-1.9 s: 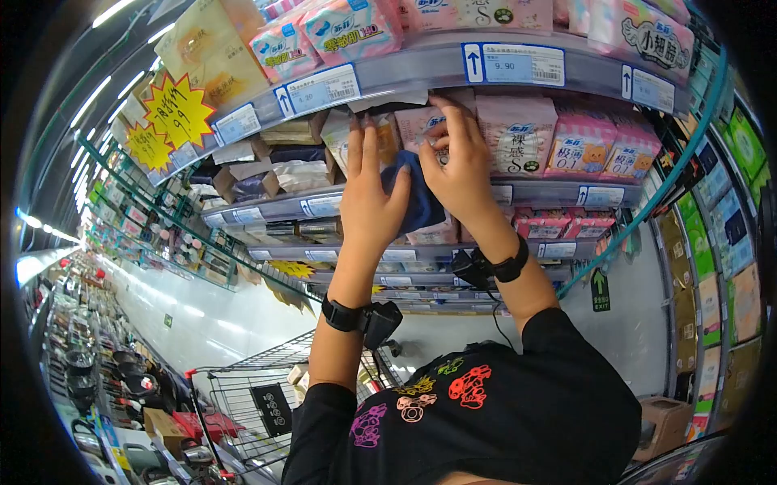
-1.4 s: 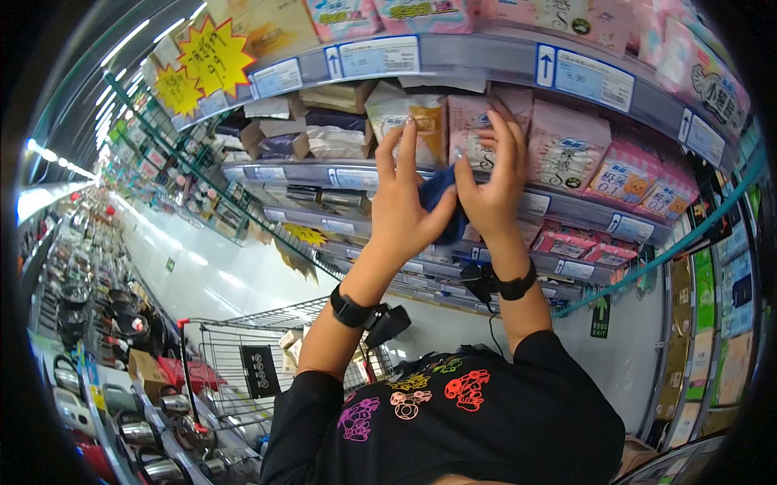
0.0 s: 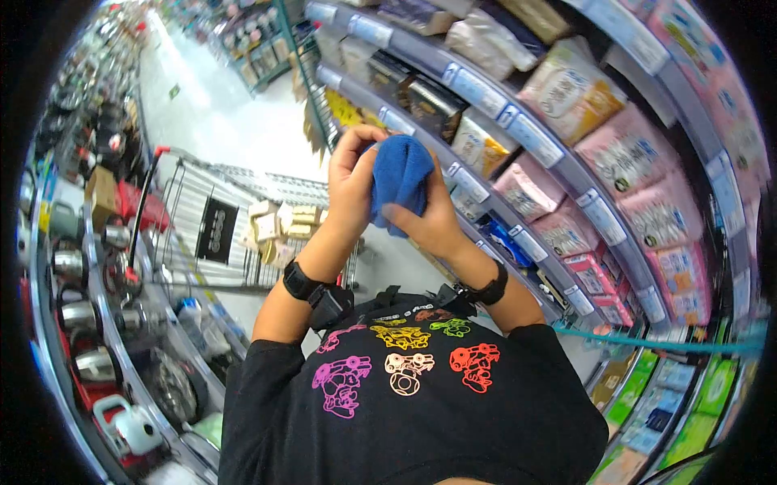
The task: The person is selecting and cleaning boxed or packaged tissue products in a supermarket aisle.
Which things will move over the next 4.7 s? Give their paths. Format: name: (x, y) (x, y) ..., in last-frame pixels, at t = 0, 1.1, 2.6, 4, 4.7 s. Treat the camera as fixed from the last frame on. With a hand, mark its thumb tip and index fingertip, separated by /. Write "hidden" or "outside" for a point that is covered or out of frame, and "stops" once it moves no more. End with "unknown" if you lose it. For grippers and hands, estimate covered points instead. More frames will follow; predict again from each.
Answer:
blue cleaning cloth: (401, 178) (325, 271) (294, 233) (217, 294) (246, 305)
white and gold tissue pack: hidden (322, 250) (281, 234) (186, 324) (253, 322)
left hand: (380, 145)/(384, 139) (297, 263)/(302, 267) (263, 227)/(271, 222) (173, 318)/(177, 262) (252, 313)/(258, 270)
right hand: (384, 209)/(400, 143) (314, 274)/(326, 259) (289, 237)/(296, 229) (220, 310)/(217, 245) (245, 316)/(232, 288)

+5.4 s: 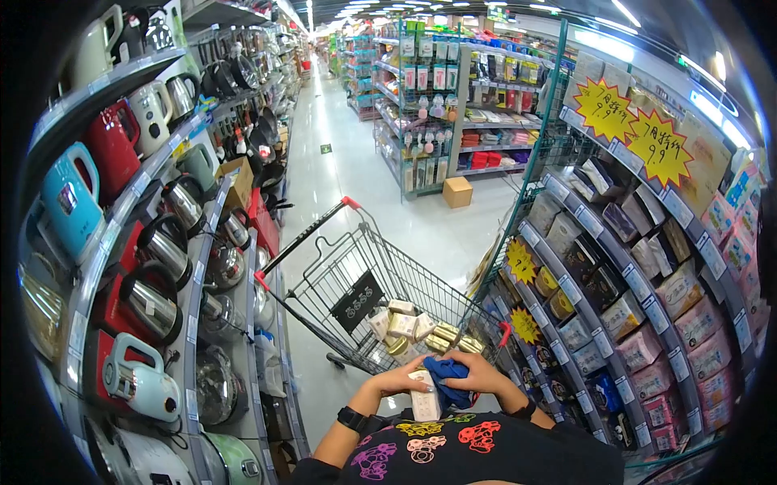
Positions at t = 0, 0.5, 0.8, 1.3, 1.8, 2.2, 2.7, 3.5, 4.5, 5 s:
blue cleaning cloth: (449, 380) (421, 401) (386, 404) (356, 416) (350, 389) (331, 402) (366, 392) (365, 404) (377, 401) (389, 401)
white and gold tissue pack: (424, 393) (390, 408) (361, 411) (344, 396) (317, 379) (314, 374) (311, 386) (326, 383) (340, 400) (342, 402)
left hand: (429, 389)/(435, 357) (393, 400)/(402, 367) (362, 400)/(368, 376) (338, 380)/(356, 382) (323, 387)/(334, 356) (307, 379)/(326, 357) (289, 382)/(317, 361) (302, 395)/(327, 359) (345, 424)/(343, 369) (348, 430)/(353, 370)
right hand: (447, 384)/(441, 361) (410, 400)/(413, 383) (379, 402)/(381, 383) (358, 420)/(352, 399) (348, 403)/(344, 380) (336, 426)/(312, 409) (362, 394)/(371, 367) (355, 409)/(367, 380) (373, 398)/(383, 379) (387, 397)/(398, 382)

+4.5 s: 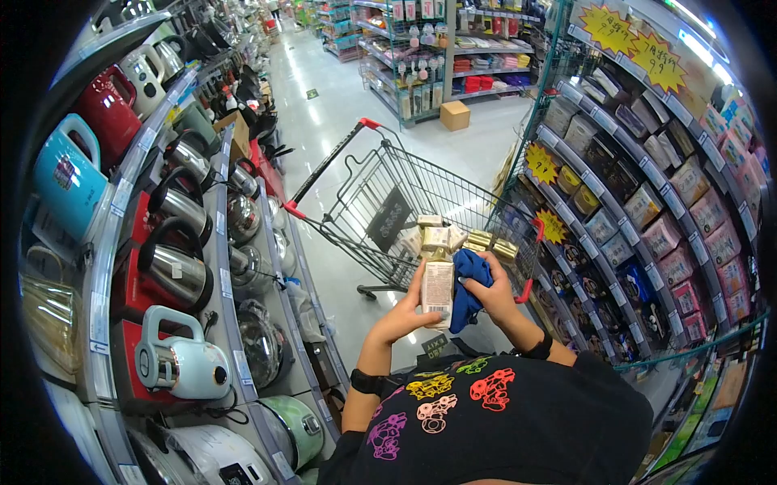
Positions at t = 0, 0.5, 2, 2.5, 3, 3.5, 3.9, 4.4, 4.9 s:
blue cleaning cloth: (469, 285) (476, 284) (630, 277) (702, 258) (707, 248) (711, 234) (718, 232) (714, 232) (598, 234)
white and gold tissue pack: (437, 289) (445, 285) (650, 246) (722, 237) (731, 228) (731, 221) (732, 217) stops
left hand: (443, 317)/(425, 260) (456, 316)/(438, 256) (644, 234)/(643, 220) (715, 240)/(720, 216) (726, 219)/(725, 210) (721, 232)/(732, 208) (721, 234)/(729, 206) (718, 232)/(726, 212) (595, 237)/(594, 221)
right hand: (464, 282)/(470, 260) (474, 281)/(481, 263) (635, 270)/(642, 254) (713, 250)/(717, 250) (729, 235)/(719, 240) (728, 229)/(721, 225) (722, 228)/(735, 232) (718, 225)/(732, 227) (597, 227)/(603, 215)

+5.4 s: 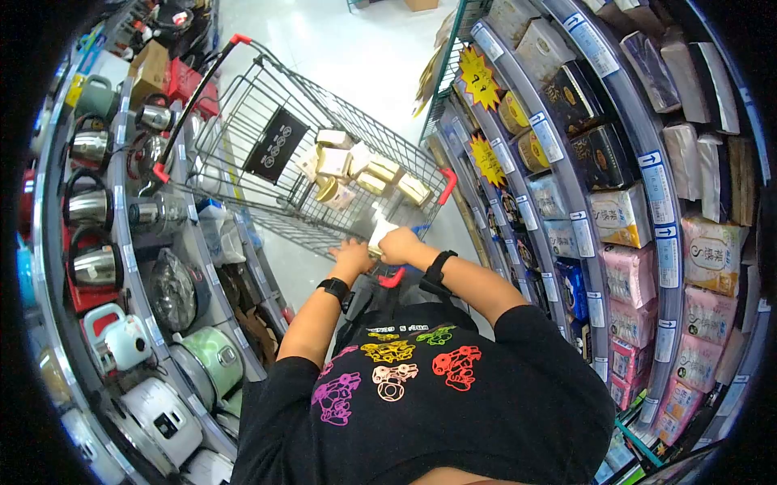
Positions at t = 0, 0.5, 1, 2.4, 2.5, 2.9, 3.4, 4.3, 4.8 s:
blue cleaning cloth: (413, 235) (389, 252) (379, 229) (397, 283) (387, 296) (323, 394) (239, 390) (253, 422) (329, 447)
white and gold tissue pack: (371, 183) (371, 183) (390, 187) (358, 287) (342, 306) (236, 366) (210, 399) (231, 426) (268, 482)
left hand: (374, 263)/(364, 247) (370, 224)/(361, 214) (377, 206)/(373, 202) (370, 280)/(372, 241) (364, 292)/(361, 252) (292, 332)/(247, 285) (211, 361)/(212, 318) (230, 378)/(246, 369) (277, 452)/(295, 419)
right hand: (385, 259)/(392, 252) (383, 217)/(391, 212) (390, 211)/(399, 215) (407, 253)/(389, 258) (397, 264)/(378, 269) (331, 367)/(296, 348) (233, 393)/(221, 364) (254, 418)/(230, 408) (313, 445)/(326, 427)

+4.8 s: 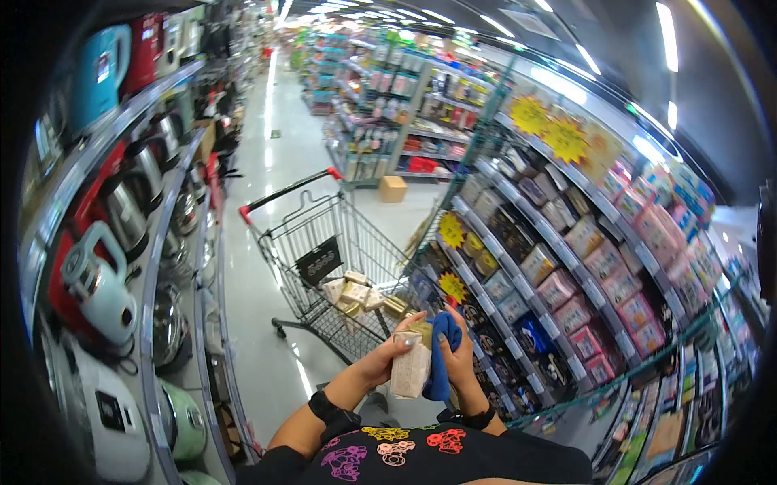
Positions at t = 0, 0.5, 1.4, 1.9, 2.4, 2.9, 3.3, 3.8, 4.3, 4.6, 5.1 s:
blue cleaning cloth: (442, 352) (426, 363) (445, 353) (440, 345) (436, 337) (418, 317) (407, 340) (426, 326) (447, 346) (509, 319) (606, 322)
white and gold tissue pack: (412, 361) (400, 345) (417, 355) (436, 340) (454, 345) (441, 326) (447, 313) (454, 325) (504, 294) (545, 294) (637, 315)
left hand: (410, 342)/(422, 315) (386, 319)/(411, 303) (390, 325)/(428, 308) (435, 341)/(423, 301) (420, 321)/(438, 311) (370, 292)/(399, 288) (393, 315)/(405, 321) (410, 304)/(419, 313) (460, 311)/(463, 312) (527, 297)/(526, 298) (625, 309)/(632, 297)
right hand: (437, 335)/(448, 310) (425, 360)/(433, 343) (433, 343)/(450, 310) (424, 371)/(449, 322) (446, 354)/(473, 325) (434, 340)/(459, 312) (443, 327)/(464, 298) (438, 345)/(469, 313) (490, 306)/(520, 292) (539, 307)/(564, 301) (618, 322)/(640, 330)

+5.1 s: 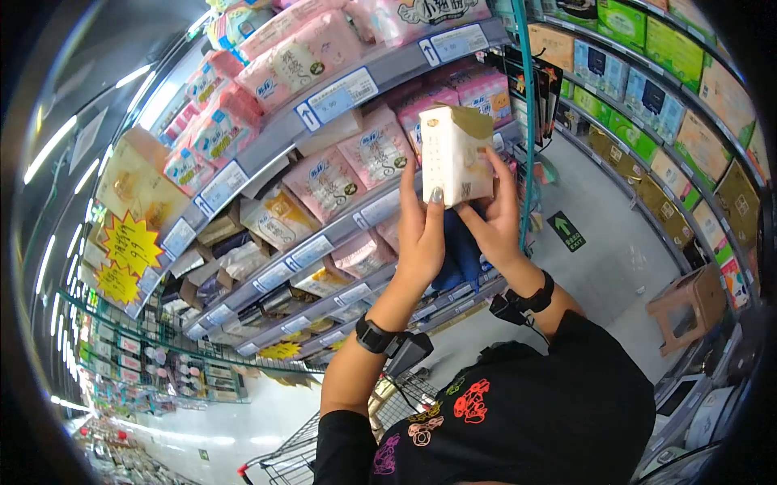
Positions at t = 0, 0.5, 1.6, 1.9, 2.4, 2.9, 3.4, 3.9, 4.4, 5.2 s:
blue cleaning cloth: (456, 252) (447, 200) (432, 254) (382, 299) (354, 352) (354, 360) (348, 381) (365, 429) (414, 416) (401, 441)
white and gold tissue pack: (456, 155) (426, 106) (405, 95) (405, 95) hidden hidden hidden hidden hidden hidden
left hand: (439, 194)/(411, 159) (441, 164)/(389, 116) (416, 227)/(394, 190) (363, 278)/(339, 253) (328, 335)/(304, 320) (326, 343)/(301, 333) (318, 370)/(297, 364) (347, 431)/(347, 424) (373, 446)/(381, 450) (391, 437)/(390, 440)
right hand: (457, 205)/(488, 152) (444, 122)/(452, 91) (512, 432)/(598, 448) (417, 437)/(396, 422) (468, 342)/(487, 293) (544, 162)/(538, 96) (387, 421)/(367, 432) (361, 437)/(336, 431) (403, 422)/(394, 408) (391, 446)/(386, 425)

